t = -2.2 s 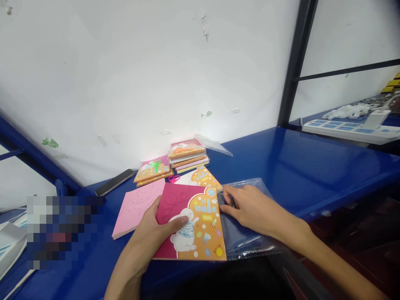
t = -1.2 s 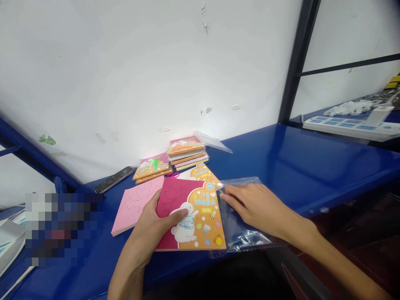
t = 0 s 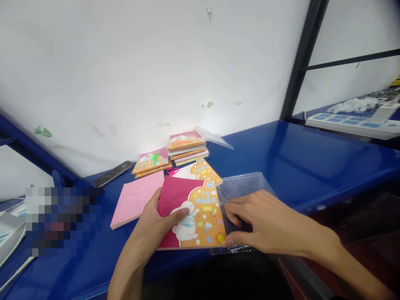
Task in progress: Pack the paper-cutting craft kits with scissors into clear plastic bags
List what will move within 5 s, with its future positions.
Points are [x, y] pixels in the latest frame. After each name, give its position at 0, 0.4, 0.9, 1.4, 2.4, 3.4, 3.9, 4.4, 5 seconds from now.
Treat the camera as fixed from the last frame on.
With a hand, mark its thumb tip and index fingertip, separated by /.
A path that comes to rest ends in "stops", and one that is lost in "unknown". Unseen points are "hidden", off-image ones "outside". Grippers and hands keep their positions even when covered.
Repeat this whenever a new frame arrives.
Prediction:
magenta paper kit with rabbit cover: [189, 212] [191, 214] [192, 216] [196, 214] [149, 140] [101, 213] [117, 219] [141, 219] [141, 222]
clear plastic bag: [248, 211] [248, 211] [246, 213] [240, 213] [178, 207] [101, 211] [117, 217] [141, 217] [141, 220]
blue craft scissors: hidden hidden hidden hidden [169, 198] [169, 198] [176, 192] [183, 186] [164, 173]
left hand: [196, 204]/[182, 189] [196, 205]/[180, 190] [196, 207]/[180, 191] [200, 205]/[183, 188] [110, 212]/[97, 166] [48, 196]/[60, 187] [75, 196]/[86, 190] [110, 193]/[115, 193] [117, 196]/[112, 195]
right hand: [222, 240]/[244, 229] [225, 253]/[242, 229] [221, 244]/[238, 232] [222, 233]/[235, 235] [182, 151]/[178, 150] [177, 189]/[175, 183] [164, 167]/[167, 170] [172, 194]/[180, 187] [160, 177]/[152, 174]

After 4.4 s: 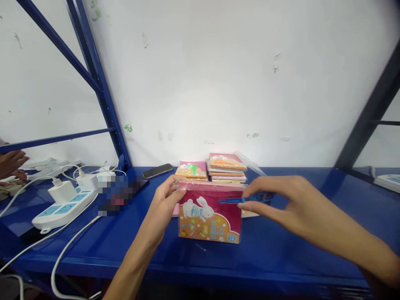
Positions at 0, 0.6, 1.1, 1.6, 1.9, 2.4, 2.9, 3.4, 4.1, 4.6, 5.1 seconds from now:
magenta paper kit with rabbit cover: [210, 213] [211, 216] [210, 216] [209, 216] [208, 215] [212, 212] [213, 212] [214, 214] [213, 214] [183, 169] [192, 167]
clear plastic bag: [210, 212] [211, 214] [210, 214] [209, 214] [208, 213] [212, 211] [213, 212] [214, 213] [213, 213] [183, 168] [192, 166]
blue craft scissors: [246, 200] [230, 184] [211, 190] [208, 216] [212, 225] [216, 219] [217, 220] [217, 221] [217, 222] [184, 169] [192, 165]
left hand: [192, 185]/[192, 186] [197, 189]/[191, 186] [195, 193]/[194, 185] [194, 193]/[193, 185] [195, 187]/[195, 182] [197, 193]/[196, 187] [199, 201]/[184, 202] [199, 195]/[178, 202] [199, 193]/[196, 191] [173, 152]/[168, 154] [190, 155]/[186, 153]
right hand: [243, 203]/[244, 200] [230, 186]/[223, 181] [213, 193]/[204, 183] [210, 203]/[200, 194] [223, 196]/[214, 171] [243, 192]/[240, 192] [245, 197]/[242, 195] [238, 195]/[249, 188] [235, 192]/[237, 192] [284, 175]/[277, 168] [271, 193]/[265, 190]

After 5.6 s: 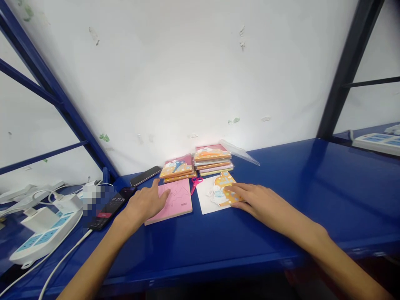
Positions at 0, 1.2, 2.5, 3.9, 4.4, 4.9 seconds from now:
light pink paper stack: [170, 201] hidden [167, 215] [233, 218] [241, 191] [242, 192]
orange and white rabbit cover card: [219, 193] [237, 192] [236, 196] [253, 210] [255, 196] [257, 199]
right hand: [232, 202]/[225, 192] [266, 181]/[259, 177] [265, 186]/[259, 187] [257, 208]/[252, 199] [257, 203]/[251, 194] [255, 197]/[249, 188]

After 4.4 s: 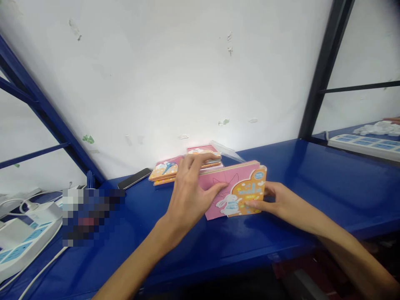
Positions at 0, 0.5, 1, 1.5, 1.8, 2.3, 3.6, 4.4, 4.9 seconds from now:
light pink paper stack: [230, 191] [231, 192] [227, 192] [163, 153] [165, 156] [181, 159] [173, 160] [178, 167] [180, 167]
orange and white rabbit cover card: [244, 196] [245, 199] [240, 195] [176, 148] [179, 152] [197, 158] [187, 159] [190, 164] [192, 165]
clear plastic bag: [228, 152] [228, 152] [228, 152] [227, 152] [242, 144] [234, 147] [221, 165] [225, 174] [227, 172]
left hand: [222, 183]/[213, 161] [229, 193]/[213, 170] [228, 196]/[216, 179] [170, 155]/[161, 149] [171, 158]/[162, 151] [183, 163]/[176, 150] [176, 163]/[165, 154] [180, 167]/[174, 160] [181, 168]/[175, 161]
right hand: [246, 202]/[240, 193] [243, 197]/[238, 188] [248, 182]/[242, 189] [237, 157]/[243, 165] [257, 139]/[257, 146] [253, 130]/[255, 138] [242, 142]/[242, 153] [237, 148]/[240, 159] [238, 147]/[242, 157]

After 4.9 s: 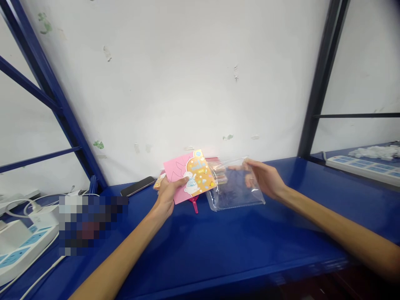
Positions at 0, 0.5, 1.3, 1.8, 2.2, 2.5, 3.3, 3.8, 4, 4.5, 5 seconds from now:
light pink paper stack: [189, 177] [192, 179] [195, 183] [196, 184] [197, 186] [197, 184] [196, 182] [197, 181] [197, 176] [209, 189] [207, 176]
orange and white rabbit cover card: [201, 175] [203, 179] [206, 185] [207, 186] [207, 188] [207, 187] [207, 184] [207, 184] [207, 180] [212, 184] [208, 181]
clear plastic bag: [236, 184] [239, 180] [244, 179] [248, 180] [248, 182] [245, 181] [230, 182] [219, 184] [215, 178] [215, 182] [212, 180]
left hand: [191, 177]/[184, 170] [194, 180]/[189, 172] [197, 184]/[193, 176] [198, 185]/[194, 176] [198, 186]/[194, 177] [198, 185]/[194, 176] [196, 183]/[192, 176] [197, 182]/[190, 172] [197, 179]/[188, 167] [200, 195]/[201, 190] [196, 183]/[189, 169]
right hand: [246, 161]/[249, 171] [250, 157]/[251, 167] [253, 154]/[255, 165] [253, 154]/[259, 165] [252, 157]/[258, 166] [250, 158]/[254, 167] [241, 163]/[242, 173] [236, 169]/[238, 177] [235, 171]/[234, 172] [231, 185]/[222, 175] [226, 188]/[224, 188]

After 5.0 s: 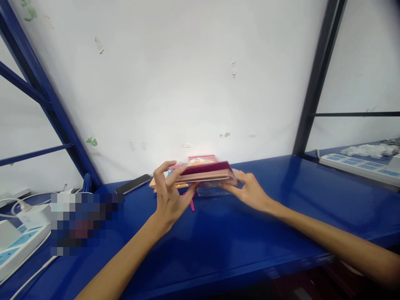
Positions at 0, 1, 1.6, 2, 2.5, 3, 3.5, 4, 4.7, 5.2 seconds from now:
light pink paper stack: [202, 173] [214, 189] [221, 187] [223, 188] stops
orange and white rabbit cover card: [204, 179] [214, 198] [223, 195] [224, 197] stops
clear plastic bag: [208, 178] [214, 187] [221, 185] [223, 186] stops
pink craft scissors: [192, 203] hidden [191, 200] [186, 205] [213, 149] [225, 161] [222, 194] stops
left hand: [192, 181]/[184, 166] [198, 175]/[200, 179] [194, 196]/[195, 193] [192, 202]/[194, 193] [212, 150]/[207, 150] [228, 159]/[222, 156] [221, 159]/[223, 166] [208, 161]/[215, 164] [211, 160]/[223, 163] [216, 159]/[227, 154]
right hand: [222, 186]/[220, 185] [221, 185]/[216, 183] [226, 175]/[221, 178] [231, 168]/[225, 173] [236, 163]/[229, 172] [237, 163]/[228, 171] [236, 163]/[229, 171] [236, 164]/[230, 173] [233, 169]/[225, 171] [231, 172]/[223, 170]

